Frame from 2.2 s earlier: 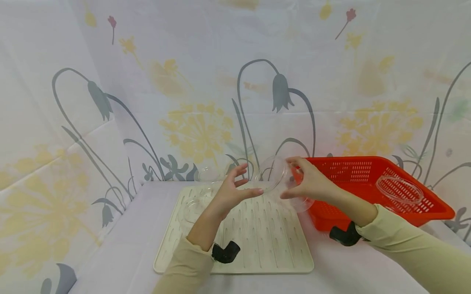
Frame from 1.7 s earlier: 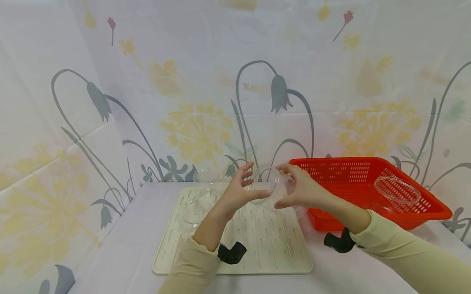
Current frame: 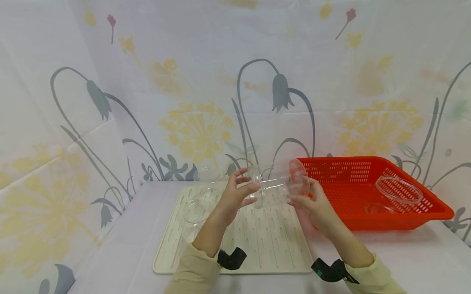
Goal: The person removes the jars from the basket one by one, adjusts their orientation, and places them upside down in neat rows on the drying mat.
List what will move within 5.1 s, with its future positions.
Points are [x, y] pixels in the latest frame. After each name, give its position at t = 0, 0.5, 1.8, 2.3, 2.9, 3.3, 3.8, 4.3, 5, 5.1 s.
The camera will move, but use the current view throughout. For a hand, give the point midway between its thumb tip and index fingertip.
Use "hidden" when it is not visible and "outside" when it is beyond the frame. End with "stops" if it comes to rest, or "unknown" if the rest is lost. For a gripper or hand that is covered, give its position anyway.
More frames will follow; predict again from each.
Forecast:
clear plastic jar: [277, 185] [282, 179] [277, 169] [275, 166] [270, 166] [266, 165] [263, 167] [263, 173] [260, 185] [260, 186]
left hand: [255, 176] [262, 189] [249, 186] [237, 186] [203, 182] [182, 188] [174, 198] [167, 213] [166, 229] [166, 232]
right hand: [296, 186] [298, 174] [286, 171] [285, 164] [281, 163] [277, 164] [272, 165] [271, 171] [267, 181] [267, 181]

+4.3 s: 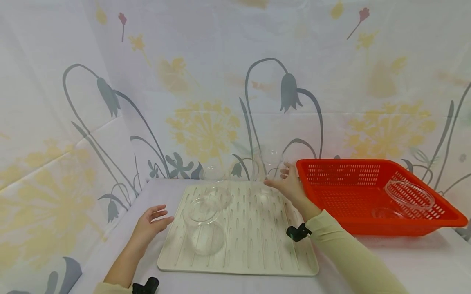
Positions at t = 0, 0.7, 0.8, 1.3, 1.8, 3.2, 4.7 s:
clear plastic jar: [269, 174] [265, 186] stops
left hand: [172, 211] [171, 227] [171, 229] [170, 237] stops
right hand: [277, 172] [272, 181] [272, 182] [274, 183] [277, 177] [303, 165] [346, 159]

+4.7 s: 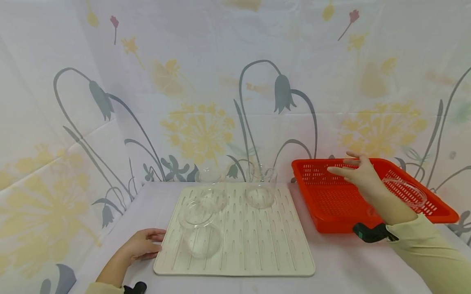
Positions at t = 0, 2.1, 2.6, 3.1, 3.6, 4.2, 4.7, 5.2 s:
clear plastic jar: [395, 201] [395, 201] [375, 196] [356, 191] [328, 187] [324, 186] stops
right hand: [340, 158] [420, 169] unknown

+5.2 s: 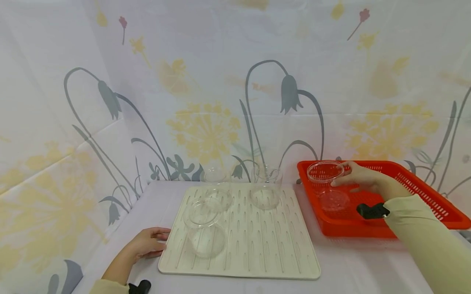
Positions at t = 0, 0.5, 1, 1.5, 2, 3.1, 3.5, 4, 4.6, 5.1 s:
clear plastic jar: [330, 185] [330, 184] [333, 186] [335, 184] [331, 180] [317, 182] [310, 187] [297, 189] [283, 192] [279, 192]
left hand: [171, 239] [171, 239] [170, 237] [171, 219] [174, 194] [220, 177] [237, 178] [252, 177] [265, 180] [270, 180]
right hand: [335, 174] [335, 173] [338, 173] [339, 171] [335, 166] [318, 168] [312, 173] [299, 177] [281, 184] [275, 189]

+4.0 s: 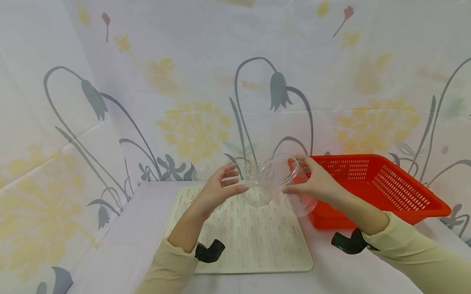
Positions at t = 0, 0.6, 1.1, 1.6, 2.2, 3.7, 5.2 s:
clear plastic jar: [288, 185] [275, 189] [270, 189] [272, 188] [273, 186] [279, 185] hidden
left hand: [244, 175] [256, 177] [262, 176] [259, 176] [253, 173] [241, 179] unknown
right hand: [289, 173] [272, 181] [266, 186] [285, 181] [294, 187] [287, 180] unknown

